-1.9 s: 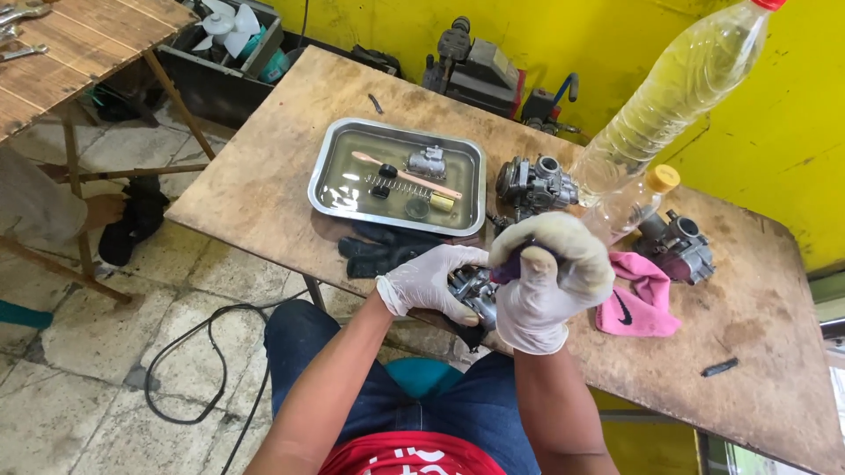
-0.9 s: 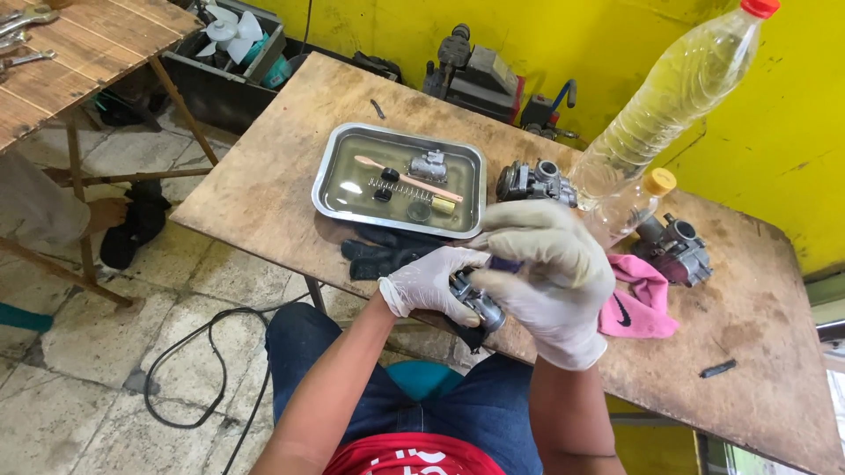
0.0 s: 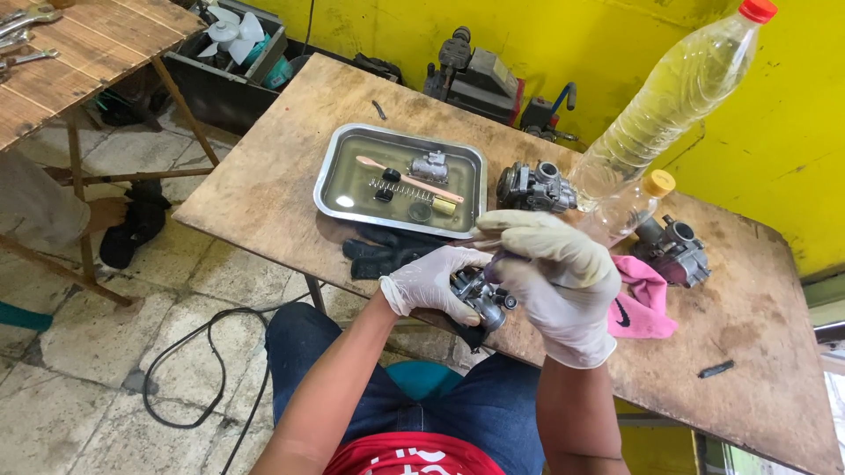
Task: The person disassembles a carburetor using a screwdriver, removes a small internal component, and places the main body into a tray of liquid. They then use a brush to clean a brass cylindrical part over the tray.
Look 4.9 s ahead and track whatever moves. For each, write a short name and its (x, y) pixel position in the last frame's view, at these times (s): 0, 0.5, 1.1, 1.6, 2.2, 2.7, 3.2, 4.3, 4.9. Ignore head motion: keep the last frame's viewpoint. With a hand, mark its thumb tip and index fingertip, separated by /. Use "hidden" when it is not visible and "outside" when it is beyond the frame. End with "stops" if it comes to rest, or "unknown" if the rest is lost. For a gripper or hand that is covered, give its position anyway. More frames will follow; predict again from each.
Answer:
silver carburetor body: (482, 298) (484, 297) (482, 302) (482, 309) (483, 310) (481, 313) (477, 315) stops
purple-handled screwdriver: (496, 268) (499, 260) (495, 263) (494, 272) (492, 265) (487, 273) hidden hidden (488, 242)
left hand: (487, 332)/(510, 281) (487, 333)/(508, 283) (493, 321)/(512, 266) (489, 305)/(494, 288) (497, 302)/(501, 286) (491, 304)/(495, 291) (490, 303)/(493, 288) (484, 308)/(490, 294) (492, 305)/(493, 285)
right hand: (482, 268)/(496, 241) (502, 245)/(496, 227) (488, 242)/(501, 224) (494, 260)/(503, 245) (491, 246)/(492, 231) (480, 248)/(485, 232) (477, 252)/(474, 223) (476, 261)/(471, 226) (469, 260)/(484, 198)

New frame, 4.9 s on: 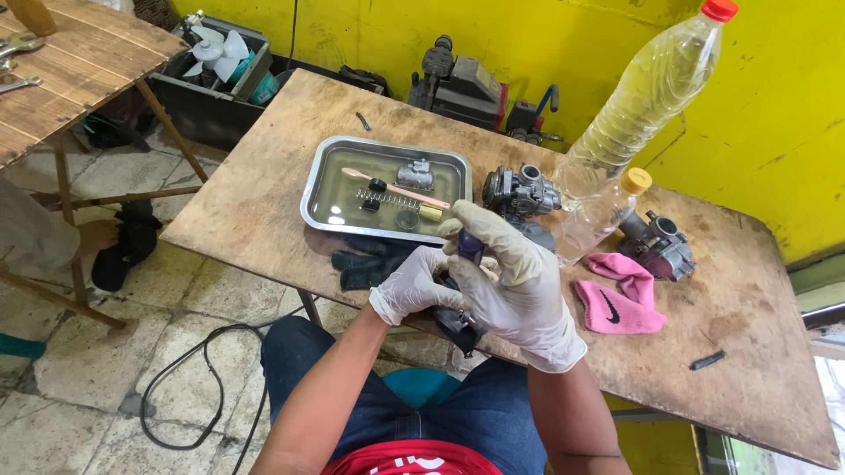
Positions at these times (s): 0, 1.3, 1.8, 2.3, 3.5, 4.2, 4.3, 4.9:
purple-handled screwdriver: (469, 248) (470, 184) (551, 187) (465, 271) (478, 254) (478, 252) (478, 251) (460, 233)
small screw with spring: hidden (459, 269) (442, 254) (436, 242) (438, 236) (436, 235) (439, 235) (408, 212)
left hand: (479, 309)/(479, 290) (472, 284)/(478, 273) (439, 245)/(463, 253) (432, 230)/(451, 235) (422, 240)/(437, 222) (407, 236)/(447, 212) (404, 233)/(446, 209) (355, 215)/(397, 189)
right hand: (451, 267)/(462, 205) (457, 155)/(474, 103) (530, 178)/(536, 142) (443, 283)/(452, 269) (449, 247)/(456, 244) (449, 243)/(454, 239) (448, 240)/(455, 235) (454, 236)/(459, 233)

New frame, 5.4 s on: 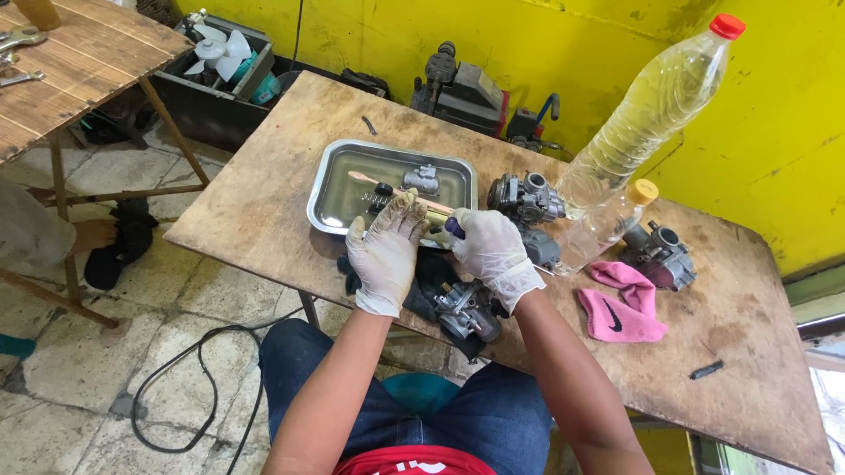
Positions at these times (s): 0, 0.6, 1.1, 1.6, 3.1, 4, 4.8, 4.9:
silver carburetor body: (467, 311) (467, 311) (467, 311) (467, 311) (467, 311) (442, 261) (341, 186) (339, 188)
purple-handled screwdriver: (454, 227) (450, 225) (504, 214) (558, 271) (543, 316) (543, 316) hidden hidden
small screw with spring: (416, 219) (416, 219) (409, 218) (411, 217) (407, 221) (339, 219) (325, 228) (324, 227)
left hand: (357, 219)/(401, 195) (353, 220)/(401, 195) (350, 220)/(398, 195) (350, 221)/(399, 196) (349, 219)/(399, 196) (268, 232)/(316, 191) (251, 245)/(296, 203) (252, 243)/(299, 202)
right hand: (449, 231)/(461, 233) (449, 231)/(458, 230) (491, 223)/(475, 210) (587, 249)/(577, 231) (481, 349)/(520, 295) (461, 290)/(486, 240) (369, 206)/(360, 161) (369, 206)/(358, 158)

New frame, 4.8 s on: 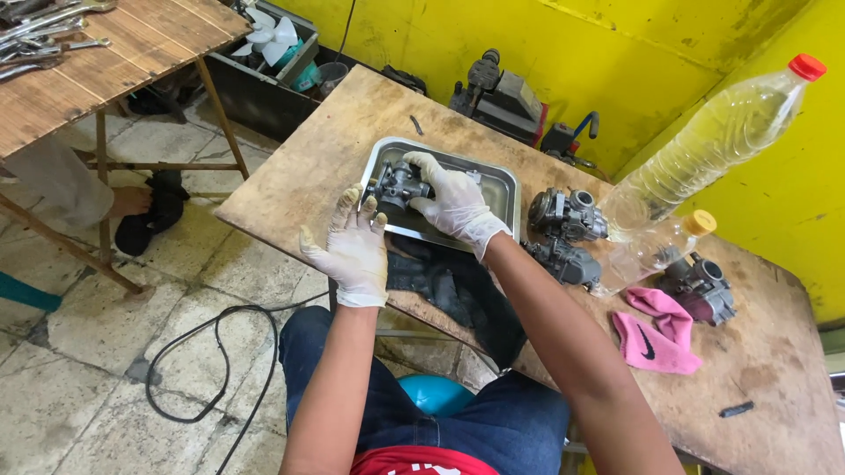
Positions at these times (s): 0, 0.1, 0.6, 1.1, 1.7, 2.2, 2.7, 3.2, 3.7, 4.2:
right hand: (413, 205)/(411, 160) (413, 204)/(408, 156) (405, 207)/(410, 171) (406, 202)/(414, 171) (401, 176)/(410, 167) (403, 174)/(411, 165) (395, 165)/(404, 173) (406, 147)/(413, 154) (420, 152)/(436, 165) (471, 151)/(486, 169)

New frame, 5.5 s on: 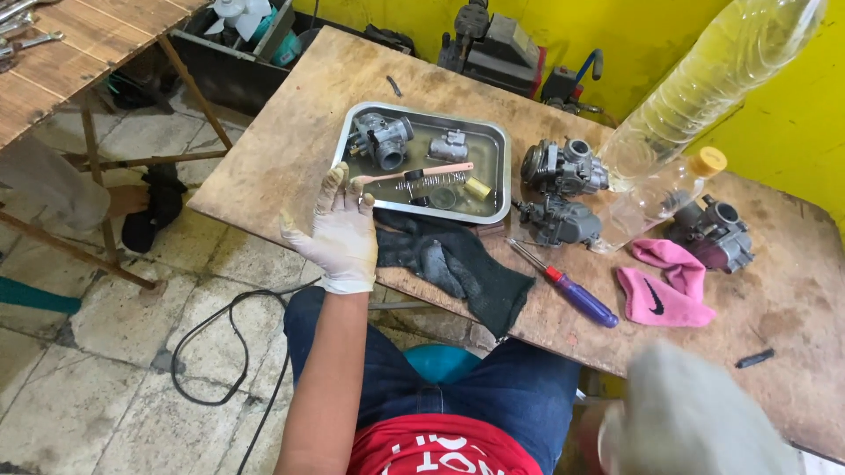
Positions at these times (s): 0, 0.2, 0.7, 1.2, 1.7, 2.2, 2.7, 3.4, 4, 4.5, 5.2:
pink toothbrush: (417, 173) (417, 173) (417, 173) (417, 173) (417, 173) (417, 173) (422, 171) (426, 170) (425, 170) (441, 178) (468, 172)
brass cylindrical slide: (477, 189) (477, 189) (477, 189) (477, 189) (477, 188) (477, 190) (483, 142) (418, 97) (420, 106) (428, 122) (432, 128)
left hand: (277, 218)/(334, 171) (279, 218)/(335, 173) (283, 212)/(342, 170) (382, 182)/(394, 158) (477, 196)/(493, 179) (476, 199)/(489, 182) (488, 161)/(493, 131) (422, 105)/(413, 79) (423, 114)/(411, 82) (439, 135)/(422, 100) (444, 139)/(431, 109)
right hand: (609, 439)/outside (524, 239)/(525, 238) (506, 228)/(494, 210) (504, 227)/(503, 209) (554, 264)/(553, 249) (525, 271)/(529, 258) (511, 270)/(516, 260) (445, 173)/(444, 176) (438, 183)/(444, 177) (463, 189)/(471, 185) (488, 197)/(491, 190)

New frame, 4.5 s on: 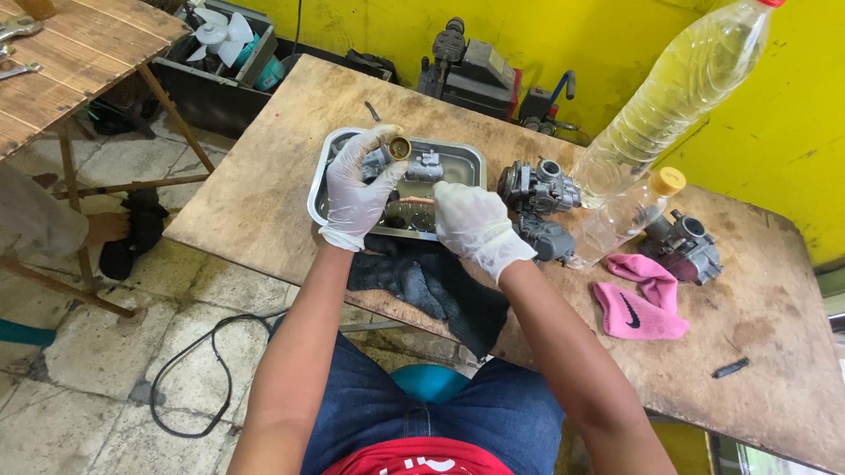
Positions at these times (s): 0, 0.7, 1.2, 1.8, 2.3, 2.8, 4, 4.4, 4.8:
pink toothbrush: (416, 201) (439, 195) (451, 168) (448, 176) (449, 164) (431, 187) (426, 202) (434, 177) (428, 173)
brass cylindrical slide: (399, 148) (403, 154) (401, 155) (403, 159) (387, 143) (367, 141) (409, 162) (398, 163) (391, 163)
left hand: (410, 160)/(392, 127) (416, 164)/(401, 136) (415, 165)/(400, 139) (414, 167)/(402, 144) (389, 151)/(377, 130) (351, 140)/(357, 131) (406, 169)/(399, 145) (386, 158)/(385, 142) (381, 158)/(376, 142)
right hand: (440, 209)/(447, 206) (463, 217)/(465, 211) (474, 214)/(466, 218) (473, 215)/(475, 220) (477, 211)/(474, 208) (454, 218)/(456, 213) (450, 224)/(453, 223) (464, 211)/(456, 198) (464, 212)/(453, 194)

